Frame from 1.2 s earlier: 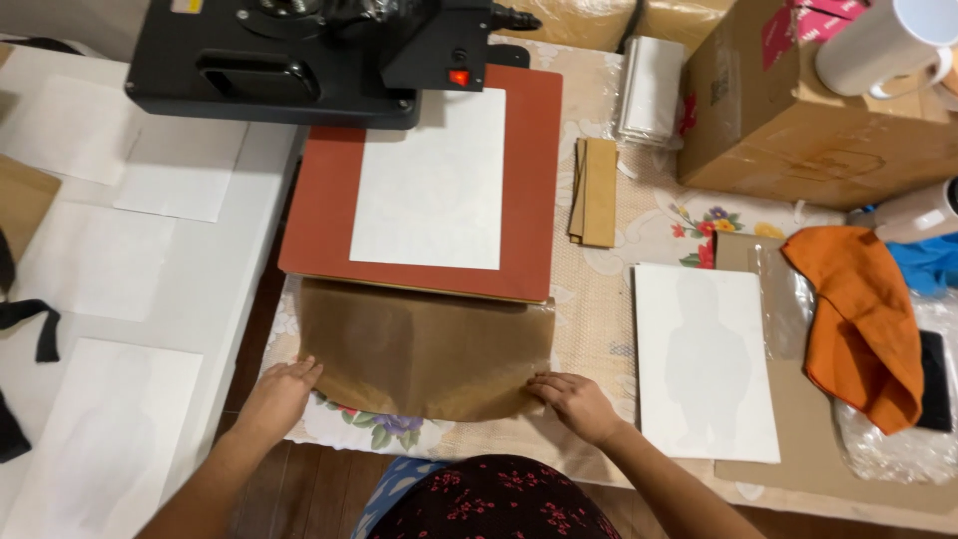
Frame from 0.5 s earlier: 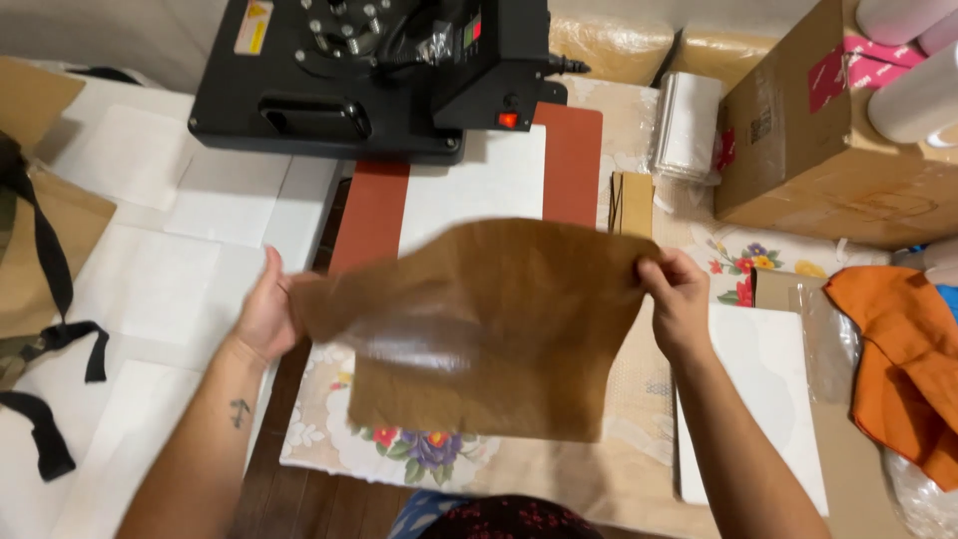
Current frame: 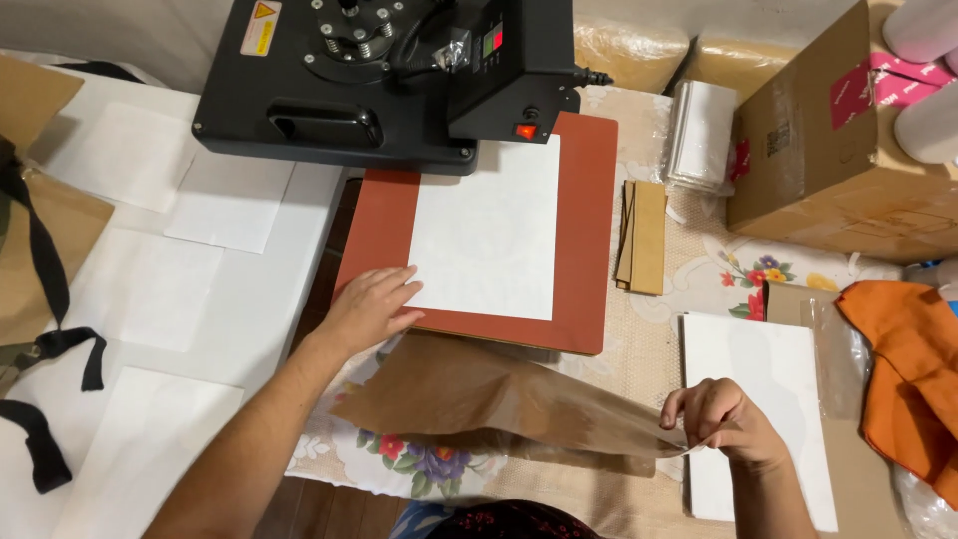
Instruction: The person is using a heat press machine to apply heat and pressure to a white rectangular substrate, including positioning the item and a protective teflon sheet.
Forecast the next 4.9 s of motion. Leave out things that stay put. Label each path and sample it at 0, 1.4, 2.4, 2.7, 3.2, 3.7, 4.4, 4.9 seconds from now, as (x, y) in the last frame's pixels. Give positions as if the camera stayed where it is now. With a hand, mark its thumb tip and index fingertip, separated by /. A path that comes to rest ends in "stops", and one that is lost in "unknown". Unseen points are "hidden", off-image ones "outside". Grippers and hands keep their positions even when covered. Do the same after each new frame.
brown teflon sheet: (494, 398) (485, 350) (478, 258) (477, 266) (481, 233) (482, 232) (482, 224) (482, 224)
left hand: (419, 319)/(418, 291) (368, 294)/(367, 288) (336, 351)/(343, 354) (333, 350)/(334, 349) (340, 297)/(334, 294) (335, 296)/(330, 291) (332, 127)/(296, 89) (339, 142)/(320, 95)
right hand: (713, 442)/(704, 445) (628, 215)/(628, 218) (623, 337)/(610, 339) (611, 345)/(608, 357) (602, 306)/(610, 306) (598, 332)/(612, 322) unknown

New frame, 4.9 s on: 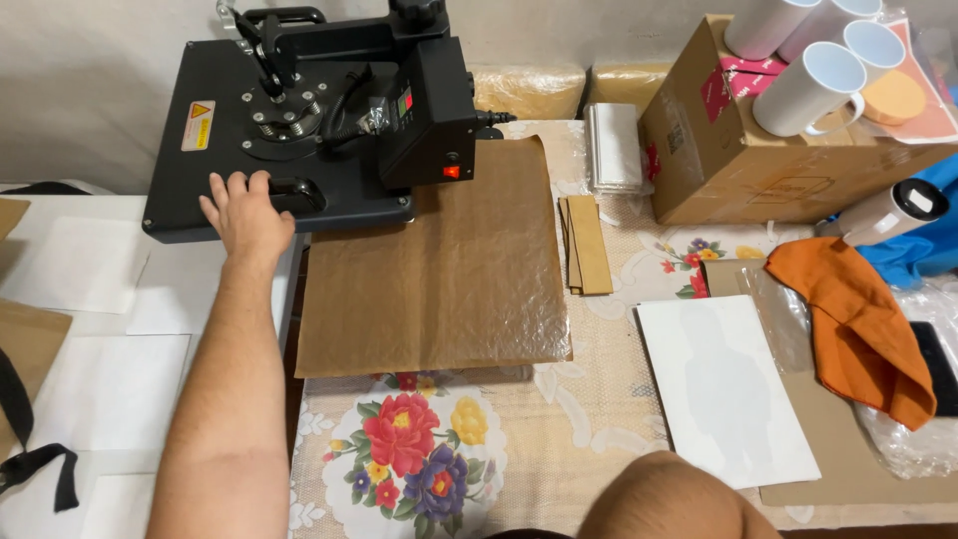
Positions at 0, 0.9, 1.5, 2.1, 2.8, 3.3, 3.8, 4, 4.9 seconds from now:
black heat press swing head with lever: (287, 132) (349, 229) (406, 238) (420, 241) (438, 238) (406, 238) (398, 241) (400, 242) (411, 239)
left hand: (290, 215)/(265, 177) (488, 271)/(446, 241) (316, 185)/(315, 181) (313, 212)/(278, 172) (323, 219)/(292, 180) (325, 217)/(294, 179) (322, 227)/(297, 182) stops

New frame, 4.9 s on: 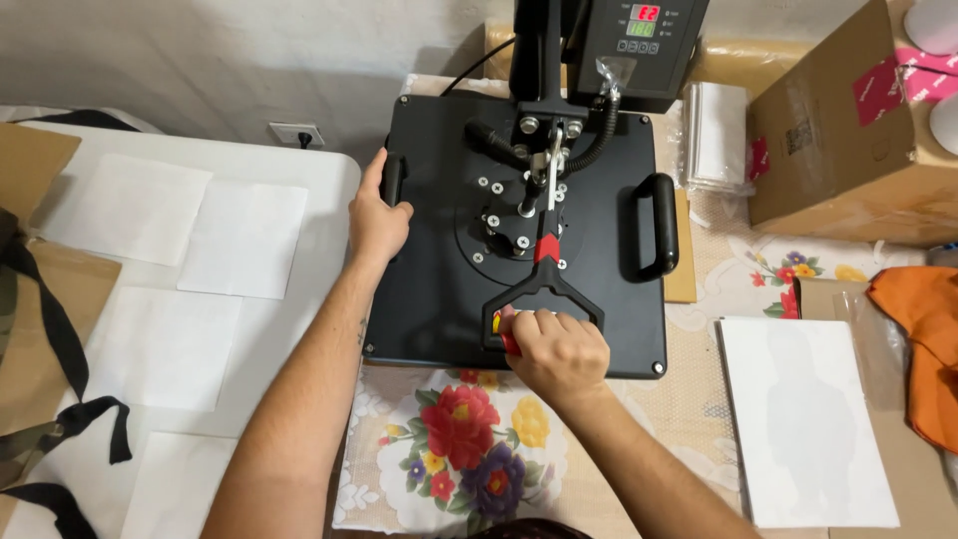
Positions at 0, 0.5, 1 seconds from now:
left hand: (404, 205)/(383, 148) (408, 201)/(381, 153) (566, 246)/(530, 260)
right hand: (518, 315)/(529, 333) (491, 309)/(522, 314) (500, 314)/(519, 315)

